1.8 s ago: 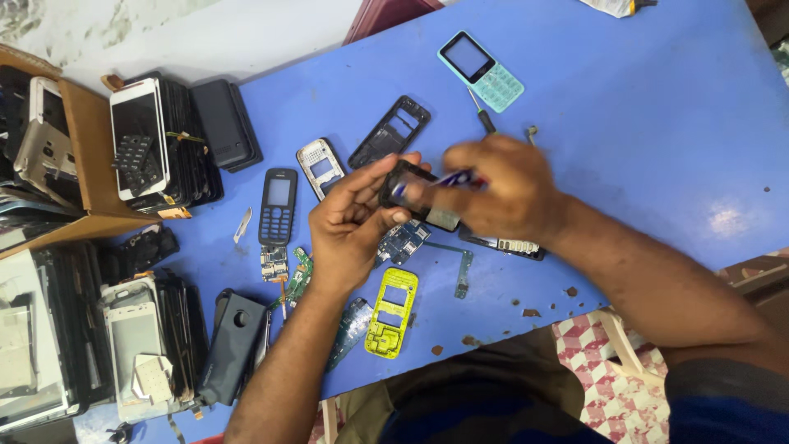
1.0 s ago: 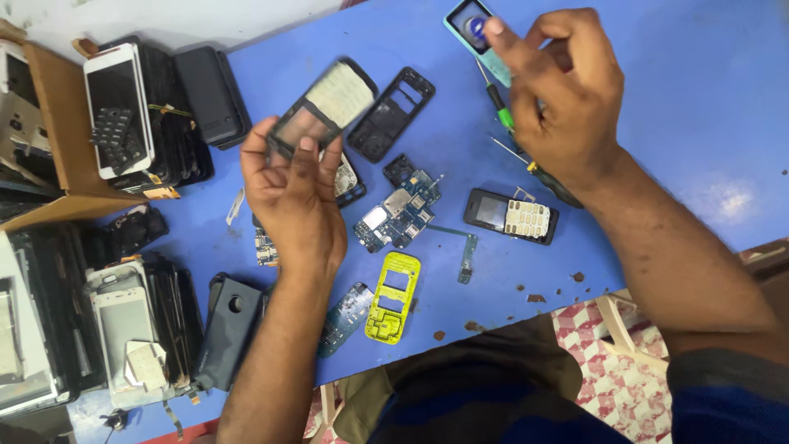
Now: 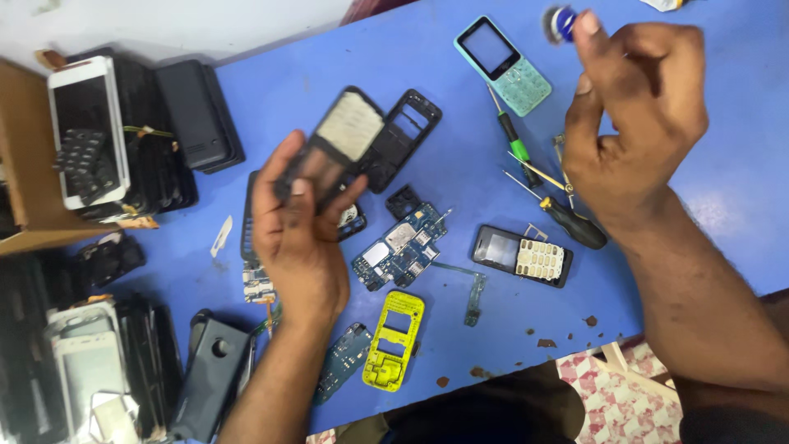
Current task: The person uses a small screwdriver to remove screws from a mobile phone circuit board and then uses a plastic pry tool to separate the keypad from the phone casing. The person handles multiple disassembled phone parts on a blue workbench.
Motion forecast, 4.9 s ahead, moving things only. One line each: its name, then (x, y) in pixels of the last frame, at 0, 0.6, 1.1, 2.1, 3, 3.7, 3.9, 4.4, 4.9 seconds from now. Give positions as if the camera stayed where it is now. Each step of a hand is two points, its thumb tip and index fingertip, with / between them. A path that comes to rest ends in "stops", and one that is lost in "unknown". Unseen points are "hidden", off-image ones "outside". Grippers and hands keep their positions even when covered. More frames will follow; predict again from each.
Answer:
black phone front casing with keypad: (330, 148) (420, 178) (416, 176) (385, 204) (364, 192) (322, 181) (313, 178) (358, 188) (365, 179)
blue and white toothbrush: (570, 27) (472, 197) (480, 176) (458, 201) (440, 202) (426, 240) (436, 205) (431, 212) (451, 213)
left hand: (299, 182)/(293, 141) (392, 225)/(396, 167) (382, 214)/(390, 167) (373, 210)/(370, 183) (334, 193)/(350, 163) (313, 174)/(324, 151) (307, 155)/(323, 144) (356, 206)/(344, 162) (325, 201)/(340, 149)
right hand: (608, 94)/(584, 44) (455, 209)/(432, 206) (477, 191)/(424, 187) (462, 218)/(431, 225) (448, 221)/(416, 229) (435, 247)/(400, 265) (441, 236)/(401, 240) (449, 232)/(403, 245) (447, 223)/(398, 233)

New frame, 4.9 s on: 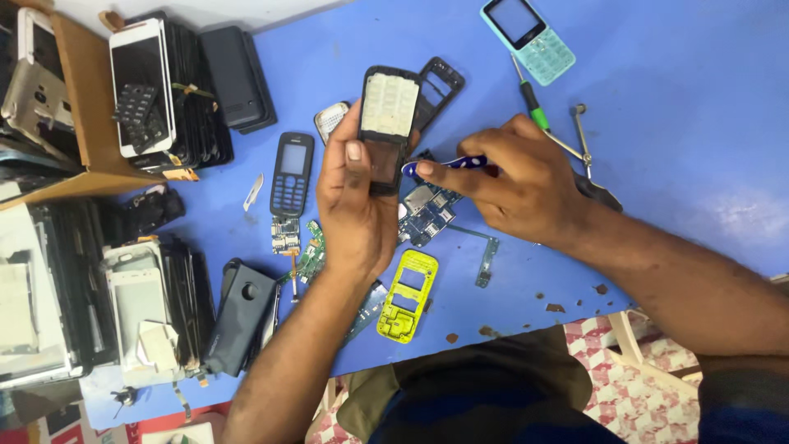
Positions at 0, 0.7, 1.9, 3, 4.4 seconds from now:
black phone front casing with keypad: (387, 130) (425, 126) (405, 125) (410, 125) (440, 162)
blue and white toothbrush: (466, 163) (478, 145) (477, 154) (462, 159) (510, 113)
left hand: (352, 146)/(365, 102) (392, 152)/(407, 103) (378, 145)/(384, 102) (380, 146)/(387, 103) (413, 156)/(430, 130)
right hand: (462, 175)/(417, 178) (461, 163)/(424, 152) (470, 167)/(427, 176) (470, 167)/(423, 188) (504, 125)/(468, 120)

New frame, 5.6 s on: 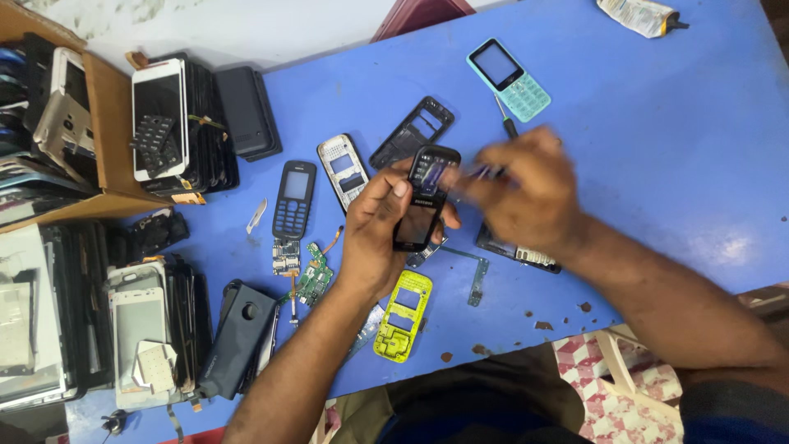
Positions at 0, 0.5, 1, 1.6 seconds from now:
black phone front casing with keypad: (425, 199) (425, 196) (407, 185) (397, 186)
blue and white toothbrush: (485, 173) (490, 155) (453, 192) (432, 220)
left hand: (399, 183)/(420, 183) (392, 179)/(433, 173) (381, 169)/(400, 184) (369, 168)/(385, 180)
right hand: (466, 181)/(441, 169) (469, 178)/(438, 163) (447, 201)/(412, 197) (423, 233)/(412, 227)

